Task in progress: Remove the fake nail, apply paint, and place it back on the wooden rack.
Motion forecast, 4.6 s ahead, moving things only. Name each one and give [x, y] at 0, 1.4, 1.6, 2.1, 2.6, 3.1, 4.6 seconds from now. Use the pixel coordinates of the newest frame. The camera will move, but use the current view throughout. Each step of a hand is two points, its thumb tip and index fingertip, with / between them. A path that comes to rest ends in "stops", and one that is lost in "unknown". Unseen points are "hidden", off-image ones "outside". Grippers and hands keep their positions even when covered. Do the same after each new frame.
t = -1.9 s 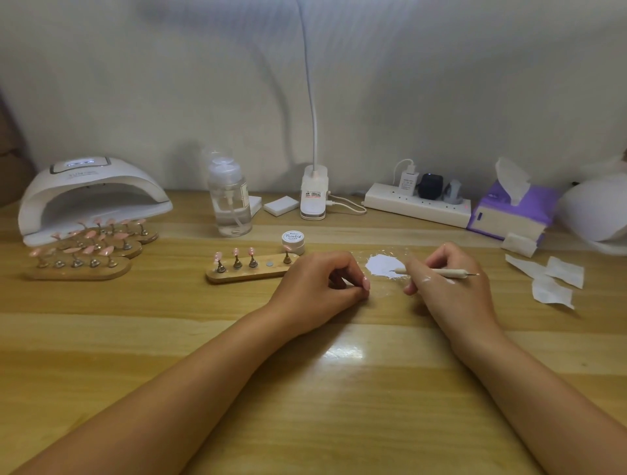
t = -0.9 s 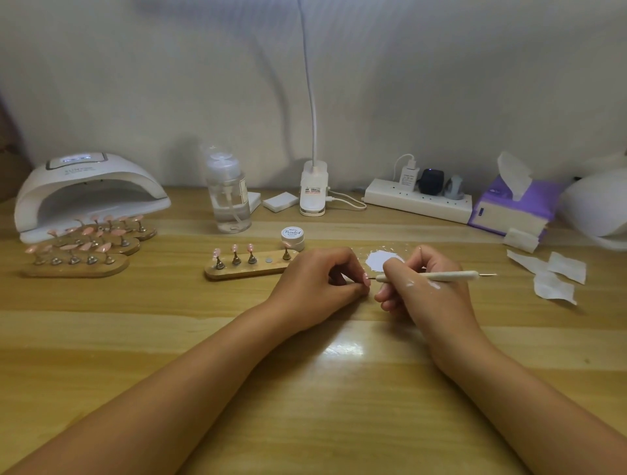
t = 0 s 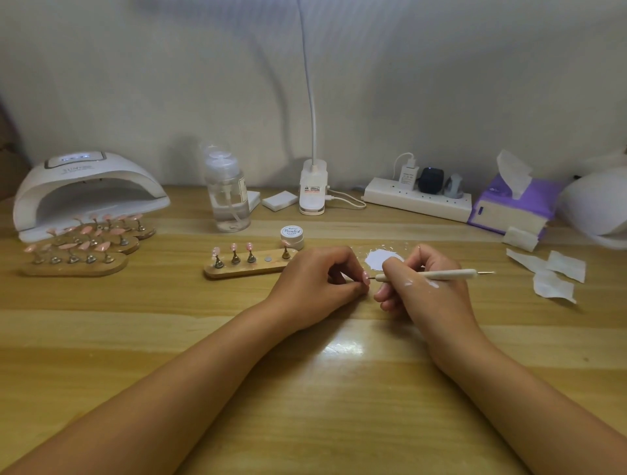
white dotting pen: [431, 275] [437, 270] [448, 266] [429, 276] [431, 275] [434, 275] [442, 274]
right hand: [385, 267]/[400, 277] [398, 255]/[413, 271] [406, 247]/[419, 262] [384, 269]/[400, 280] [386, 268]/[399, 278] [389, 269]/[407, 281] [397, 260]/[410, 273]

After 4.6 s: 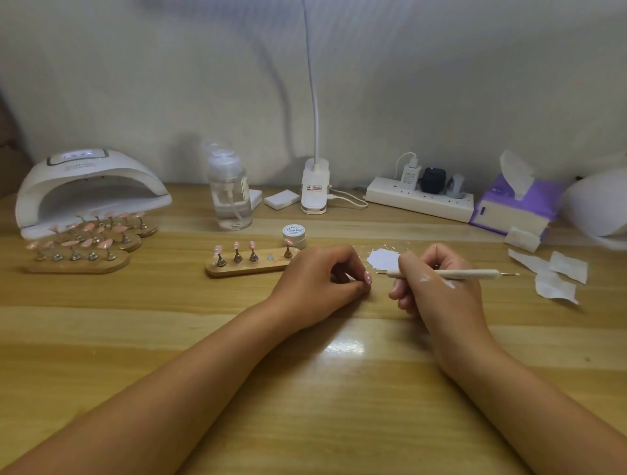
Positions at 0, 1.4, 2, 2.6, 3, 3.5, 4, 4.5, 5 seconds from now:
white dotting pen: [445, 274] [459, 271] [457, 270] [460, 270] [432, 265] [431, 268] [447, 253] [434, 271] [434, 273]
pink fake nail on metal stand: [367, 278] [271, 241] [267, 249] stops
pink fake nail on metal stand: [288, 249] [288, 249] [288, 249] [293, 251] [352, 264] [354, 268] [350, 258] [356, 266] [364, 275]
left hand: [368, 284]/[370, 280] [278, 242]/[269, 242] [280, 247]/[267, 234] [303, 245]/[299, 247] [359, 271]/[360, 266] [361, 273]/[361, 270] [358, 256]/[350, 268] [357, 271]/[364, 266] [365, 284]/[366, 278]
right hand: [400, 260]/[413, 272] [416, 243]/[419, 259] [415, 245]/[418, 260] [417, 227]/[425, 241] [409, 251]/[420, 263] [406, 260]/[415, 266] [428, 222]/[427, 226] [388, 241]/[396, 254] [388, 255]/[400, 266]

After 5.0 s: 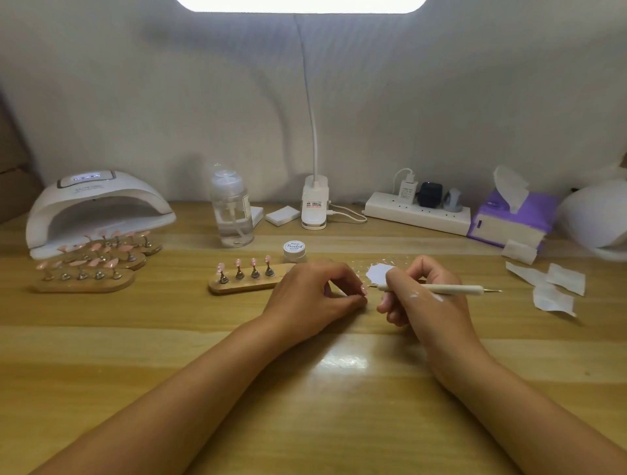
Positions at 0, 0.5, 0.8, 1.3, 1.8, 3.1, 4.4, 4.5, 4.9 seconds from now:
right hand: [386, 271]/[397, 282] [380, 279]/[395, 288] [379, 283]/[394, 291] [378, 282]/[389, 290] [379, 283]/[390, 291] [379, 284]/[394, 293] stops

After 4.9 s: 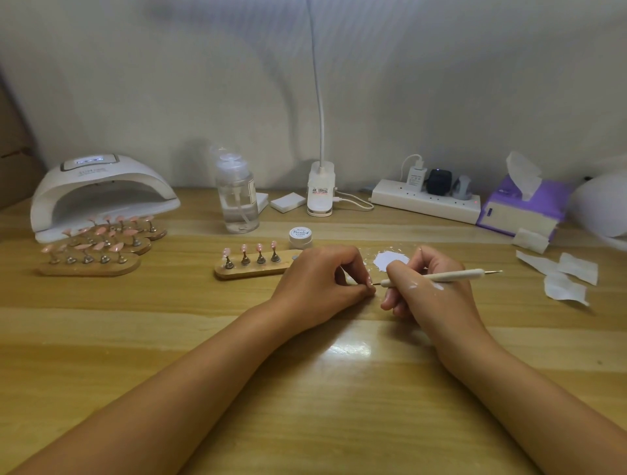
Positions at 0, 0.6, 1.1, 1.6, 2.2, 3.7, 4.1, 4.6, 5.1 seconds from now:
white dotting pen: [435, 277] [433, 278] [433, 277] [433, 279] [433, 278] [373, 240] [323, 246] [315, 257] [480, 262]
pink fake nail on metal stand: [274, 253] [274, 253] [274, 253] [274, 253] [274, 253] [274, 253] [274, 253] [274, 253] [393, 241]
pink fake nail on metal stand: [370, 284] [370, 284] [371, 283] [370, 283] [371, 283] [334, 227] [314, 237] [291, 248] [422, 244]
oval wooden nail rack: [260, 266] [260, 266] [260, 266] [260, 266] [260, 266] [260, 266] [260, 266] [261, 263] [379, 247]
left hand: [371, 287]/[370, 283] [368, 288]/[367, 285] [370, 288]/[368, 284] [368, 288]/[367, 283] [368, 287]/[368, 283] [324, 231]/[344, 224] [261, 219]/[261, 196] [249, 276]/[253, 240] [356, 262]/[360, 210]
right hand: [390, 271]/[406, 280] [388, 272]/[403, 280] [387, 271]/[403, 280] [387, 273]/[403, 282] [389, 269]/[401, 277] [335, 243]/[353, 217] [302, 254]/[311, 228] [289, 262]/[303, 235] [410, 273]/[454, 235]

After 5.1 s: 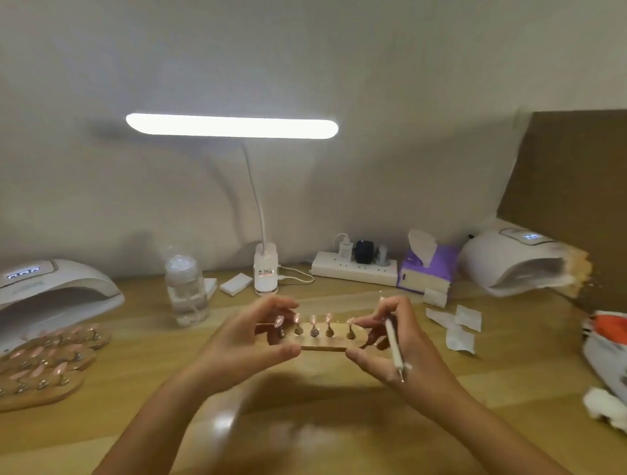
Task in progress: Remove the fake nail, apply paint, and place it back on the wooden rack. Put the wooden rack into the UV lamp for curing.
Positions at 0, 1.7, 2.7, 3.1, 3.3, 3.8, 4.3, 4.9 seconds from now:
white dotting pen: [393, 341] [524, 304] hidden hidden [465, 282] [351, 350] [350, 351] [388, 330]
oval wooden nail rack: [317, 338] [539, 282] hidden hidden [542, 276] hidden hidden hidden
oval wooden nail rack: [29, 395] [29, 395] [29, 395] [29, 395] [29, 395] [29, 395] [24, 404] [240, 380]
left hand: [300, 354]/[300, 306] [460, 346]/[462, 349] [453, 347]/[460, 349] [460, 350]/[463, 353] [437, 310]/[440, 314] [67, 368]/outside [81, 386]/outside [242, 422]/[227, 347]
right hand: [345, 355]/[372, 320] [536, 298]/[552, 277] [496, 250]/[521, 235] [497, 238]/[525, 229] [438, 271]/[456, 266] [319, 336]/[330, 338] [321, 336]/[328, 339] [380, 309]/[368, 311]

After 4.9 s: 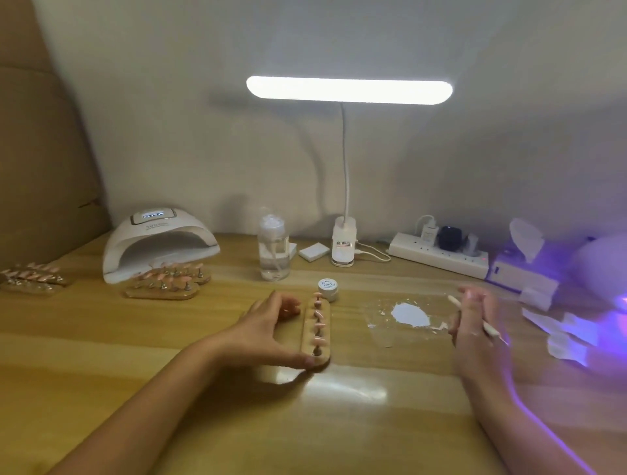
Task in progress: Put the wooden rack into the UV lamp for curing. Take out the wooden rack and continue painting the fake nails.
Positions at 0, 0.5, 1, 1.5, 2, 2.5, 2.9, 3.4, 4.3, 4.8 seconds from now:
white dotting pen: [476, 317] [465, 319] [461, 315] [448, 317] [446, 319] [463, 312] [445, 324] [445, 328] [443, 329] [446, 323]
oval wooden nail rack: [316, 334] [300, 324] [297, 316] stops
pink fake nail on metal stand: [317, 348] [271, 322] [270, 304] [373, 319] [385, 324] [387, 322] [386, 325] [389, 331] stops
left hand: [319, 369]/[306, 303] [281, 341]/[279, 306] [271, 309]/[274, 305] [372, 323]/[375, 322] [383, 329]/[388, 326] [385, 327]/[389, 324] [382, 329]/[387, 329] [385, 334]/[390, 335] stops
right hand: [470, 294]/[455, 295] [442, 301]/[448, 305] [437, 305]/[444, 309] [428, 304]/[440, 315] [432, 309]/[440, 318] [449, 288]/[447, 299] [410, 297]/[417, 307] [408, 315]/[421, 324] [406, 317]/[416, 324] [409, 295]/[414, 306]

